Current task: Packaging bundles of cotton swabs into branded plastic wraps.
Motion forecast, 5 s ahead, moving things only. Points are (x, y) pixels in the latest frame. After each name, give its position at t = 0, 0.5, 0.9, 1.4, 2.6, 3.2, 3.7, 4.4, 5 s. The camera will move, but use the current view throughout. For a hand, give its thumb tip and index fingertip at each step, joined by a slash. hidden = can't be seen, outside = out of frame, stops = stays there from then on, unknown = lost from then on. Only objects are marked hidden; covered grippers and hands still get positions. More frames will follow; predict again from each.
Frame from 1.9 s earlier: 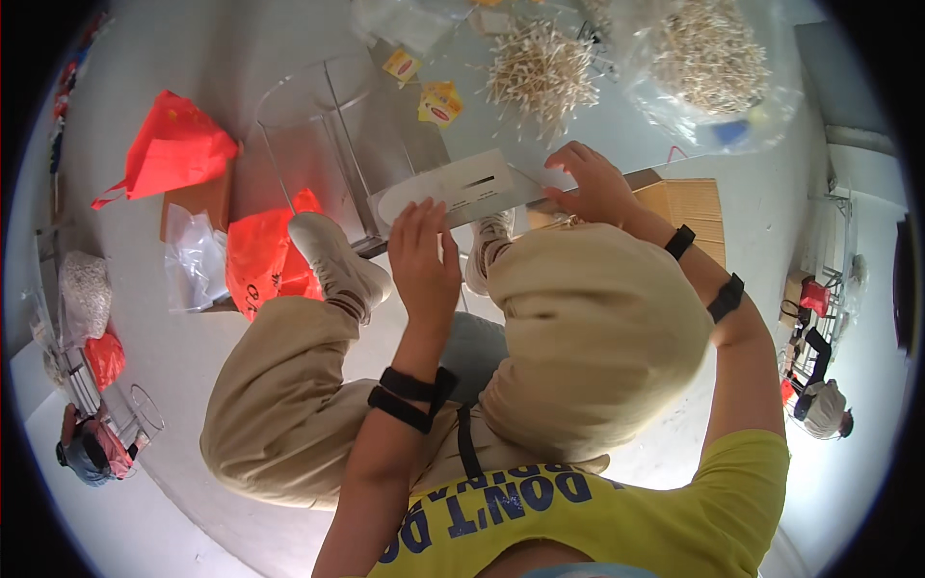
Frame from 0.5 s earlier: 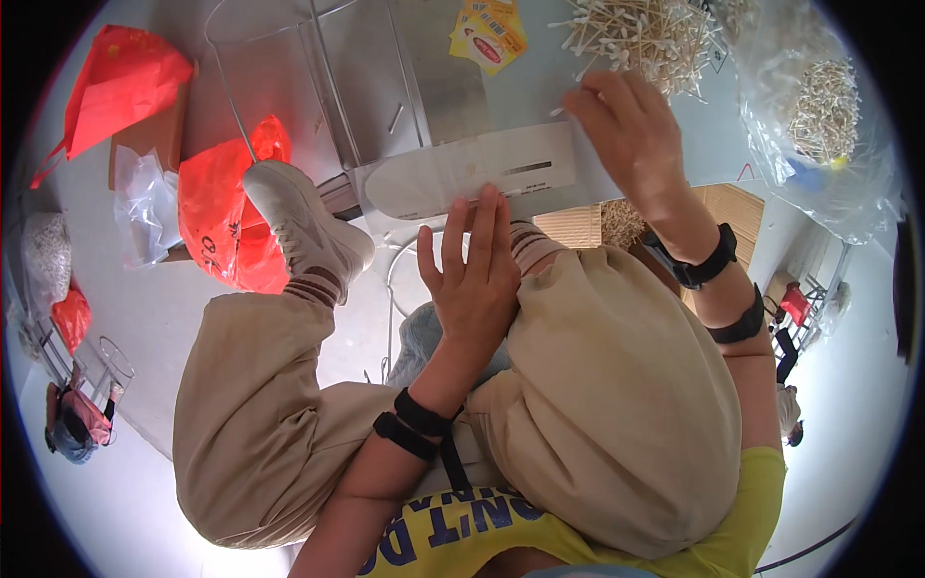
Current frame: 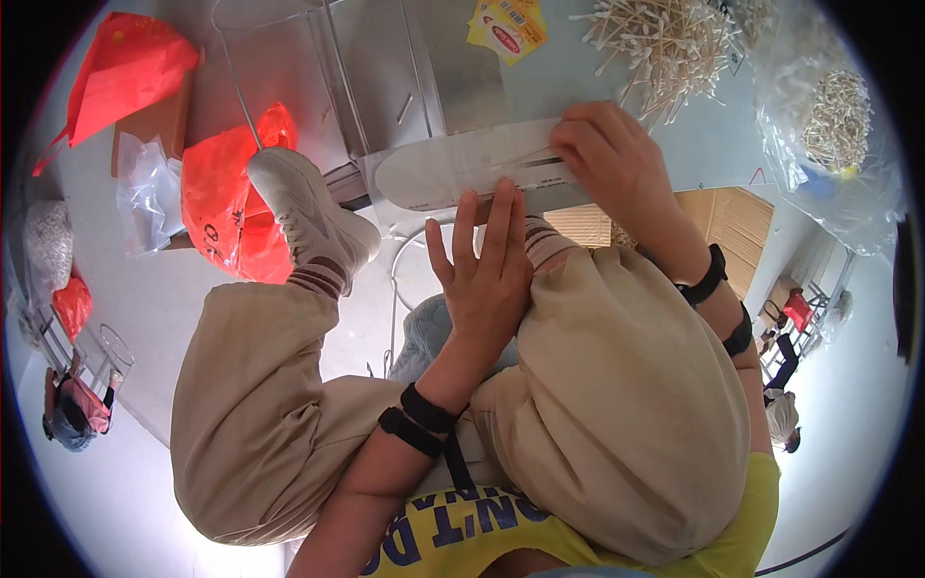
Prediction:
left hand: (504, 245)/(511, 199) (502, 245)/(507, 196) (516, 241)/(512, 181) (503, 225)/(461, 164) (479, 206)/(465, 131) (480, 208)/(465, 132) (523, 244)/(501, 184) (536, 242)/(504, 183) (532, 240)/(502, 184)
right hand: (569, 148)/(567, 132) (608, 140)/(613, 131) (619, 109)/(642, 99) (553, 170)/(534, 153) (534, 191)/(517, 168) (540, 190)/(530, 168) (549, 169)/(549, 158) (534, 185)/(533, 173) (650, 115)/(677, 117)

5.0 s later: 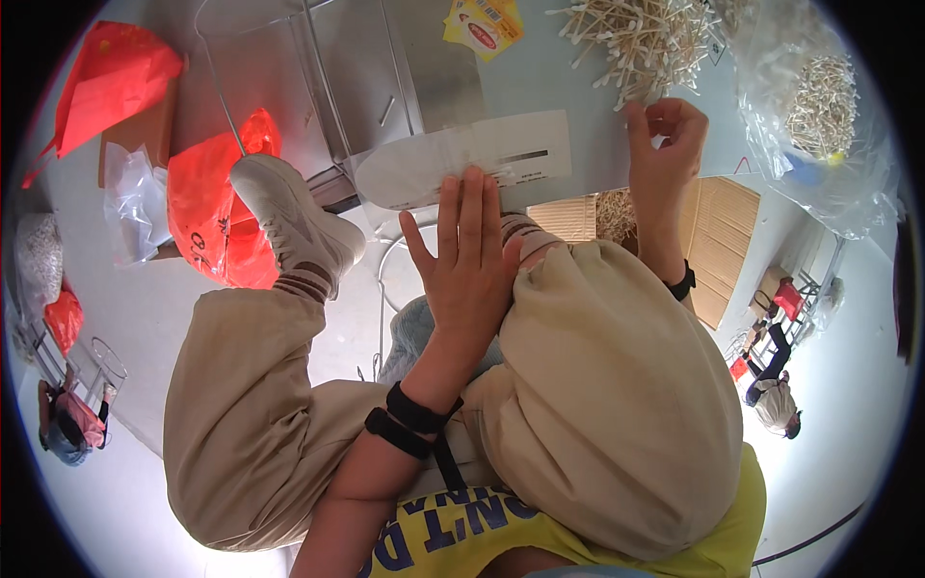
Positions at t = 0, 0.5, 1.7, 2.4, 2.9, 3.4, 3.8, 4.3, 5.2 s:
wooden cotton swab: (630, 98) (564, 162) hidden hidden hidden hidden hidden hidden hidden
right hand: (631, 107)/(658, 108) (598, 172)/(601, 162) (541, 145)/(499, 126) (551, 166)/(515, 145) (556, 137)/(548, 122) (530, 158)/(532, 137) (534, 150)/(525, 140) (512, 158)/(502, 148) (496, 149)/(497, 139)

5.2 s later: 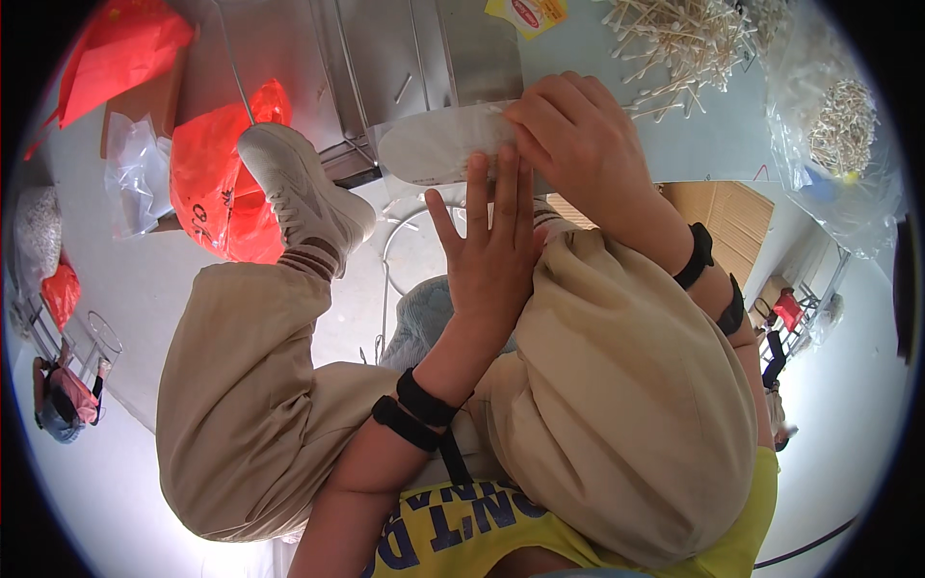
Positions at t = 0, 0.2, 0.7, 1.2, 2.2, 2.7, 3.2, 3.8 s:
right hand: (525, 132)/(528, 122) (526, 149)/(526, 141) (561, 141)/(553, 130) (561, 140)/(550, 128) (555, 140)/(550, 130) (547, 135)/(569, 109) (549, 144)/(567, 112) (567, 139)/(579, 112)

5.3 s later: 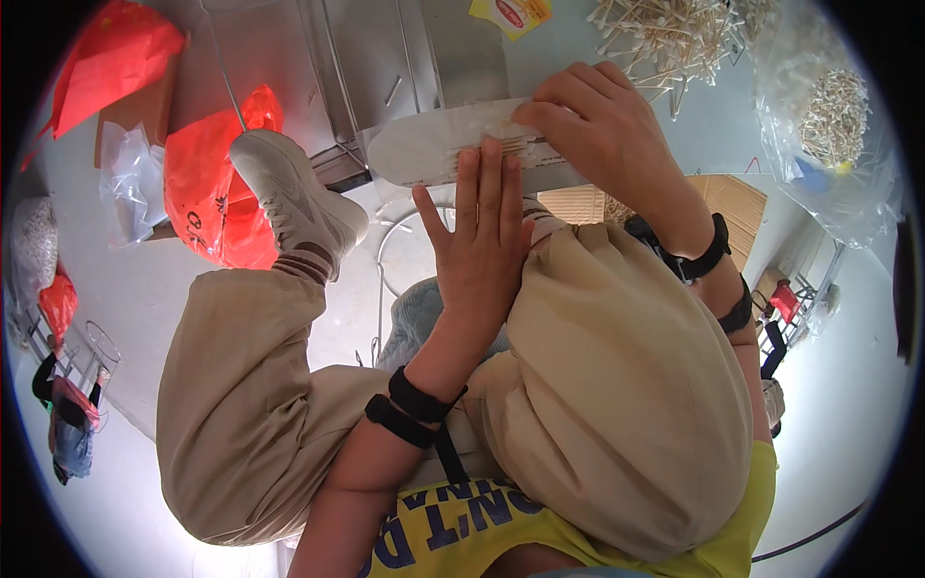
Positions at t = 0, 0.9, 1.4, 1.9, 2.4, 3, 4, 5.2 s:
left hand: (527, 225)/(509, 158) (517, 226)/(486, 166) (521, 215)/(488, 141) (521, 210)/(485, 138) (524, 210)/(480, 140) (523, 218)/(498, 159) (522, 207)/(477, 138) (524, 202)/(472, 133)
right hand: (548, 130)/(538, 123) (525, 142)/(521, 134) (544, 136)/(551, 129) (552, 136)/(552, 126) (641, 111)/(643, 100) (546, 126)/(544, 122) (537, 119)/(535, 111) (570, 124)/(577, 114)

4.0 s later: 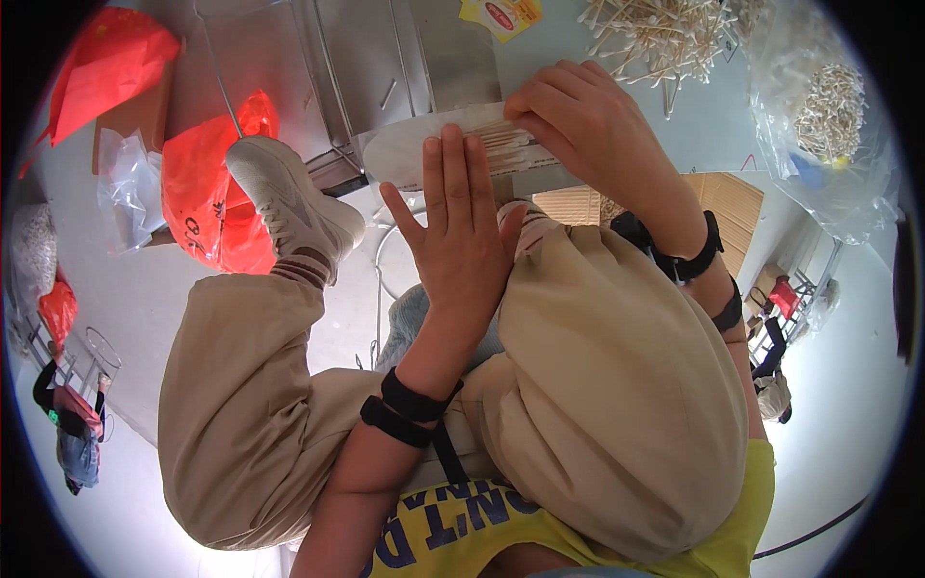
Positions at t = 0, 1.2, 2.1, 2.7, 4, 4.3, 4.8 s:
wooden cotton swab: hidden hidden hidden hidden (638, 94) (631, 103) (593, 107)
wooden cotton swab: hidden hidden hidden hidden (640, 109) (640, 115) (601, 112)
right hand: (529, 121)/(527, 114) (563, 125)/(569, 115) (690, 219)/(697, 212) (650, 127)/(664, 128) (661, 121)/(664, 104) (649, 117)/(655, 106) (643, 115)/(645, 95)

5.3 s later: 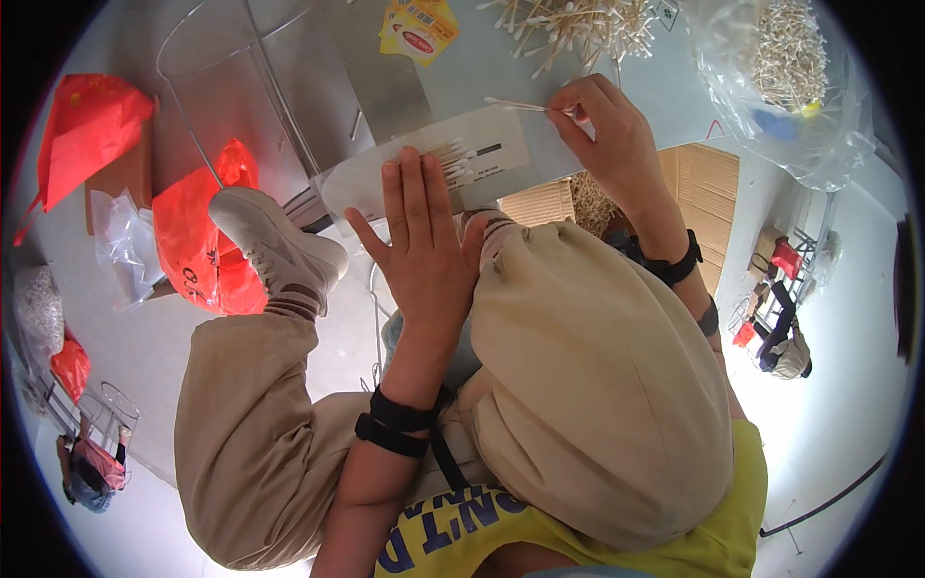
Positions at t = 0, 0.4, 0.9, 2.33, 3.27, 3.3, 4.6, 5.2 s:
wooden cotton swab: (517, 104) (509, 101) (517, 101) (498, 101) (500, 95) (500, 93) hidden hidden
wooden cotton swab: (538, 110) (512, 108) (514, 115) hidden (494, 102) (496, 102) hidden hidden
right hand: (556, 115)/(563, 107) (550, 113)/(555, 102) (538, 122)/(540, 98) (533, 122)/(532, 107) (516, 118)/(517, 98) (517, 116)/(519, 96) (556, 68)/(577, 48) (497, 121)/(479, 115)

